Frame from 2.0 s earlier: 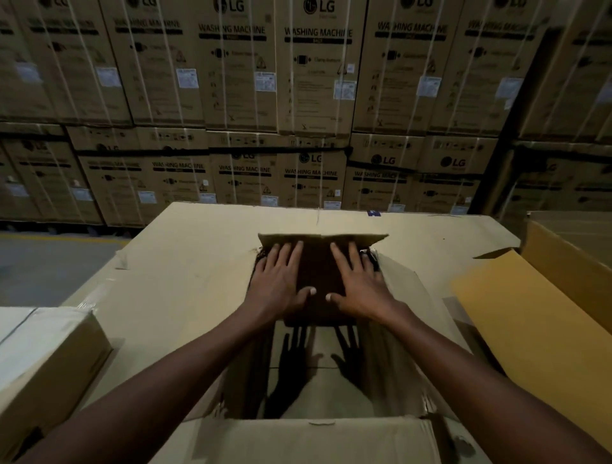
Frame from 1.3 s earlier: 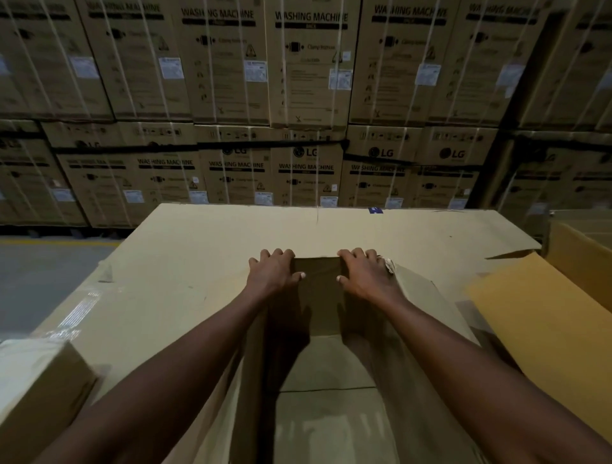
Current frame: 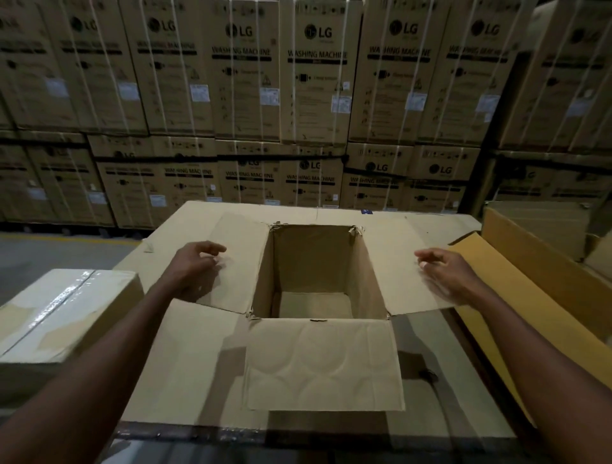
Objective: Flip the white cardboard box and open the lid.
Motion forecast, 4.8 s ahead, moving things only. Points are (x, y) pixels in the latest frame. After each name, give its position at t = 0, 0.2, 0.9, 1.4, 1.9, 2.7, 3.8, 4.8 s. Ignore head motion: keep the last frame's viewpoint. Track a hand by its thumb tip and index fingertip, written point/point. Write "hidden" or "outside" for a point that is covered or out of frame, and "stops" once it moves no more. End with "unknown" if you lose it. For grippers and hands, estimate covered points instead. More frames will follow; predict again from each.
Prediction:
white cardboard box with dented brown flaps: (318, 301) (317, 298) (313, 297) (345, 294) (423, 245) outside outside outside
left hand: (215, 261)/(227, 252) (227, 242)/(243, 233) (253, 237)/(252, 234) (290, 213)/(290, 215) (352, 144)/(347, 152) (592, 28)/(598, 59) outside outside
right hand: (425, 267)/(416, 256) (407, 242)/(398, 232) (386, 240)/(388, 242) (438, 238)/(441, 251) (561, 166)/(557, 181) outside outside outside

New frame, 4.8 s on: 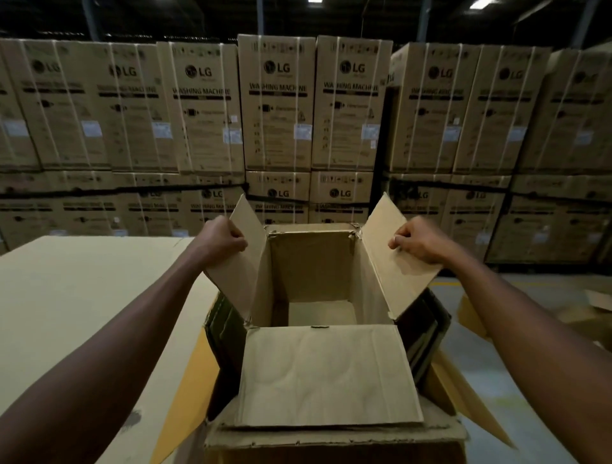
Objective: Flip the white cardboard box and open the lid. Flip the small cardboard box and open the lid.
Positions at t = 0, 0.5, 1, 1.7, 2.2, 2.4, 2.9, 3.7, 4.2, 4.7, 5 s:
left hand: (246, 240)/(242, 241) (242, 250)/(237, 250) (227, 262)/(232, 265) (229, 283)/(231, 278) (232, 300)/(236, 286) (198, 338)/(205, 320) outside outside outside outside outside
right hand: (392, 241)/(392, 245) (397, 253)/(397, 259) (411, 263)/(408, 269) (409, 278)/(405, 281) (381, 287)/(374, 279) (330, 310)/(322, 298) (63, 448)/(46, 445) outside outside outside outside

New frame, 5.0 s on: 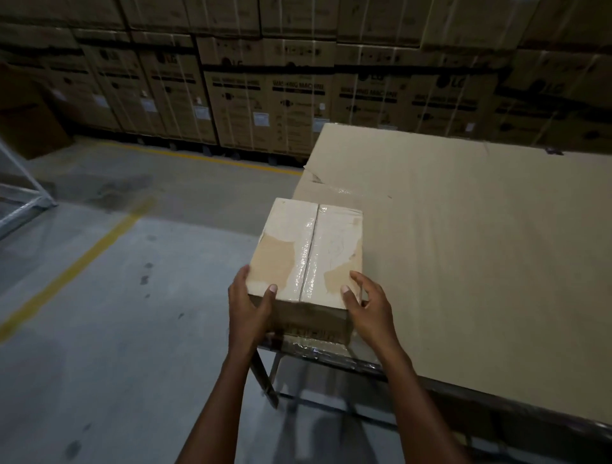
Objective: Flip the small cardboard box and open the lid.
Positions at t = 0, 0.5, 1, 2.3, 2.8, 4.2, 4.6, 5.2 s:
small taped Pico cardboard box: (308, 268) (322, 258) (376, 271) (388, 282) (382, 279) (395, 289) stops
left hand: (275, 285)/(247, 266) (312, 273)/(294, 244) (325, 285)/(333, 283) (393, 316)/(395, 290) (371, 289)/(380, 271) (386, 326)/(374, 312) (377, 348)/(371, 324) (379, 309)/(376, 296)
right hand: (346, 288)/(350, 272) (379, 306)/(381, 289) (427, 306)/(411, 299) (475, 319)/(460, 323) (377, 296)/(368, 289) (450, 327)/(445, 322) (422, 352)/(431, 339) (398, 302)/(399, 273)

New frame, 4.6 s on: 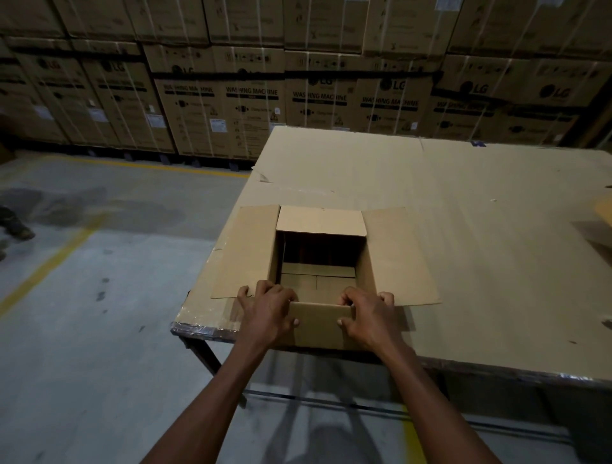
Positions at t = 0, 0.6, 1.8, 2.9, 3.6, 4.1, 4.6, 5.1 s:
small taped Pico cardboard box: (320, 273) (320, 272) (318, 268) (318, 263) (340, 274) (490, 342) outside outside
left hand: (299, 320)/(294, 301) (296, 285)/(297, 274) (287, 256)/(282, 243) (259, 235)/(268, 229) (296, 226)/(288, 240) (442, 264)/(419, 276) outside outside
right hand: (336, 318)/(342, 306) (319, 279)/(323, 254) (324, 231)/(329, 204) (384, 240)/(378, 229) (418, 261)/(416, 278) outside outside unknown

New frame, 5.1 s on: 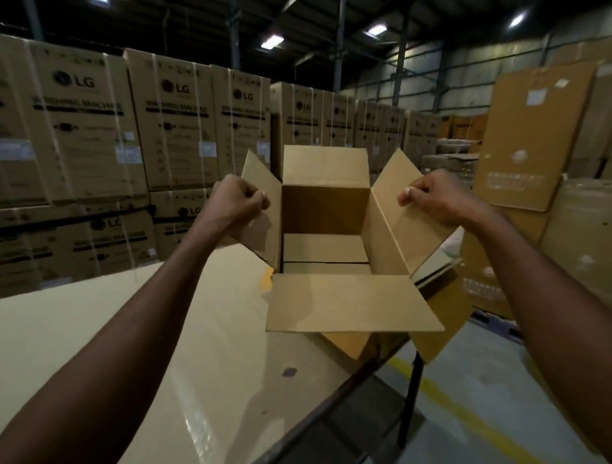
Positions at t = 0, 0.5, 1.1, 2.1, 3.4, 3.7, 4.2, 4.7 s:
small taped Pico cardboard box: (330, 241) (377, 190) (404, 192) (386, 204) (382, 232) (376, 236) (373, 239) (372, 239)
left hand: (265, 191)/(267, 200) (333, 153)/(330, 160) (374, 168)/(370, 175) (365, 183)/(359, 190) (367, 227)/(372, 231) (365, 240)/(371, 243) (365, 249)/(364, 252) (362, 247)/(363, 248)
right hand: (405, 188)/(399, 199) (434, 149)/(429, 156) (433, 158)/(428, 163) (402, 177)/(400, 183) (389, 217)/(396, 222) (386, 229)/(389, 233) (387, 235)/(391, 239) (389, 238)/(385, 238)

